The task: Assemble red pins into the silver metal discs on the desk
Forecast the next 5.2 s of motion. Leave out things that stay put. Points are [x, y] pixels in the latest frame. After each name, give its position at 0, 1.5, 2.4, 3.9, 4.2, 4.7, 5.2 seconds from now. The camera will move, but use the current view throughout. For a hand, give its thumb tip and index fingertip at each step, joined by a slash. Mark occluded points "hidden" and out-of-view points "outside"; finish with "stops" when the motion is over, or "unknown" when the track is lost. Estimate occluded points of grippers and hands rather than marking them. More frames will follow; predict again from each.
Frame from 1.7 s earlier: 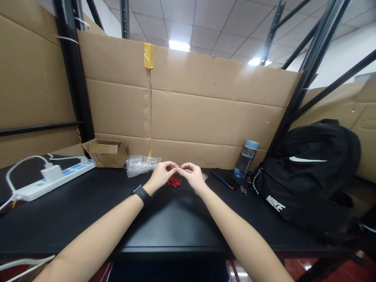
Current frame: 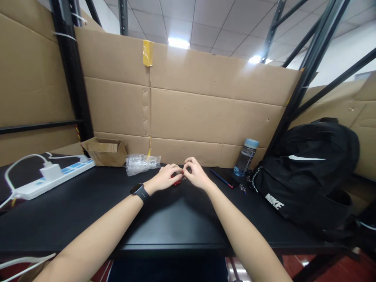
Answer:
silver metal disc: [184, 171] [184, 195] stops
silver metal disc: hidden [201, 174] [179, 168] [180, 168] [179, 170] [179, 172] [177, 179]
red pin: hidden [174, 177] [177, 168] [178, 167] hidden hidden hidden
left hand: [182, 176]/[184, 175] [173, 175]/[173, 176] [178, 168]/[178, 169] [178, 168]/[178, 169] [178, 164]/[179, 164] [181, 177]/[181, 178] [178, 176]/[177, 178]
right hand: [184, 171]/[183, 172] [202, 178]/[199, 174] [178, 174]/[180, 165] [180, 169]/[181, 171] [182, 172]/[181, 174] [181, 174]/[182, 176] [185, 200]/[184, 197]

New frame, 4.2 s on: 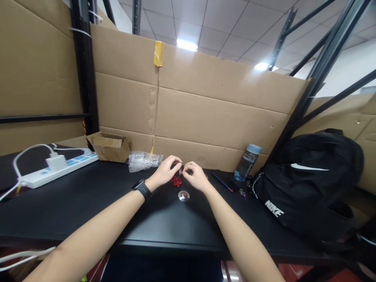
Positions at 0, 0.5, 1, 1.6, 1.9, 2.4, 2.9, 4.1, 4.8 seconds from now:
silver metal disc: [184, 196] [184, 196] [183, 195] [183, 191] [183, 191] [184, 176] [183, 170] stops
silver metal disc: [181, 170] [181, 173] [178, 179] [178, 177] [178, 177] [179, 174] [181, 169] stops
left hand: [180, 164]/[182, 165] [183, 177]/[182, 178] [179, 176]/[178, 178] [178, 174]/[177, 176] [178, 174]/[177, 176] [178, 171]/[178, 173] [180, 168]/[180, 169] [168, 175]/[166, 171] [164, 161]/[166, 150]
right hand: [184, 173]/[183, 174] [183, 174]/[184, 176] [185, 200]/[185, 197] [187, 191]/[185, 191] [186, 190]/[185, 191] [187, 176]/[187, 177] [182, 168]/[185, 169] [185, 168]/[184, 162] [185, 167]/[185, 162]

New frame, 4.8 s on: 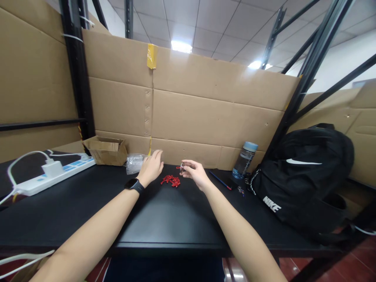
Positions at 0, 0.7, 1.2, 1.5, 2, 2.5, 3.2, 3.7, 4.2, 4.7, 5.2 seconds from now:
silver metal disc: [182, 168] [182, 167] [180, 168] [182, 169] [180, 172] [181, 172] [188, 185] [188, 191] [187, 193] [185, 195] [185, 195]
small clear plastic bag: [147, 159] [176, 169] [174, 173] [177, 174] [176, 172] [177, 176] [184, 185] [181, 184] [181, 190] stops
left hand: [162, 162]/[163, 152] [176, 176]/[181, 171] [173, 178]/[176, 179] [176, 179]/[181, 178] [174, 179]/[178, 179] [173, 181]/[176, 182] [182, 202]/[190, 195] [183, 205]/[187, 198] [179, 204]/[188, 201] [179, 205]/[183, 206] [177, 205]/[184, 205]
right hand: [183, 167]/[182, 162] [185, 164]/[183, 162] [180, 168]/[182, 163] [183, 167]/[184, 163] [180, 169]/[180, 166] [180, 170]/[182, 166] [192, 188]/[188, 183] [193, 198]/[189, 190] [190, 201]/[188, 192] [189, 205]/[187, 196] [187, 205]/[187, 197]

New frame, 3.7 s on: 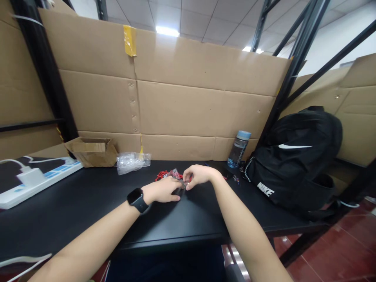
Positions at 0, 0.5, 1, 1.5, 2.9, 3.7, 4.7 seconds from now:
silver metal disc: [184, 185] [183, 187] [181, 189] stops
left hand: [180, 199]/[183, 192] [175, 199]/[185, 195] [175, 200]/[180, 200] [173, 201]/[180, 200] stops
right hand: [189, 192]/[185, 184] [186, 195]/[183, 186] [185, 199]/[183, 190] [184, 199]/[183, 191] [183, 196]/[176, 189] [184, 194]/[179, 189] [185, 194]/[178, 190]

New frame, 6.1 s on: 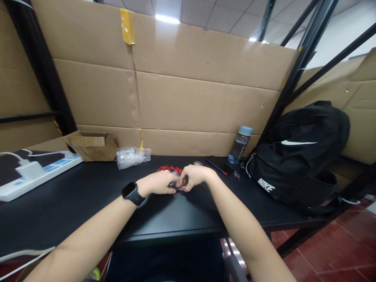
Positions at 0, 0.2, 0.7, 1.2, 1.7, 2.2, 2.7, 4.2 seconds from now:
silver metal disc: [182, 186] [180, 187] [178, 186] [178, 185] [177, 185] [180, 183] [176, 183] [174, 182]
small clear plastic bag: [177, 181] [177, 182] [175, 181] [175, 181] [173, 178] [173, 179] [171, 177] [168, 177]
left hand: [175, 192]/[177, 188] [174, 193]/[177, 186] [175, 191]/[175, 186] [174, 191]/[172, 187] [169, 187]/[171, 187] [169, 200]/[180, 191] unknown
right hand: [188, 191]/[180, 188] [186, 192]/[180, 188] [182, 191]/[179, 184] [179, 189]/[176, 184] [183, 189]/[179, 184] [183, 188]/[179, 181] [181, 188]/[176, 183] [179, 186]/[179, 184]

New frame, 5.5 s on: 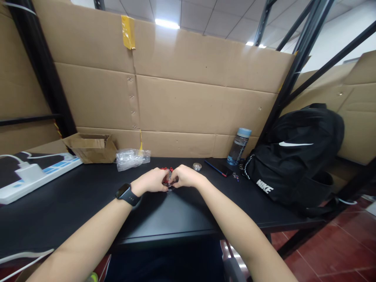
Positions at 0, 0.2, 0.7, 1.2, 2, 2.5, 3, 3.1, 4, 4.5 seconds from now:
left hand: [166, 189]/[168, 183] [165, 186]/[167, 184] [168, 185]/[166, 185] [171, 185]/[167, 181] [170, 181]/[168, 181] [170, 182]/[167, 182] [169, 179]/[169, 178] [169, 178]/[168, 178] [164, 178]/[170, 176] [164, 177]/[168, 176]
right hand: [176, 186]/[169, 184] [177, 185]/[171, 183] [181, 188]/[176, 186] [184, 189]/[179, 187] [182, 190]/[177, 187] [182, 190]/[176, 188] [181, 192]/[175, 189] [181, 191]/[175, 189] [178, 184]/[176, 185] [175, 183]/[170, 182]

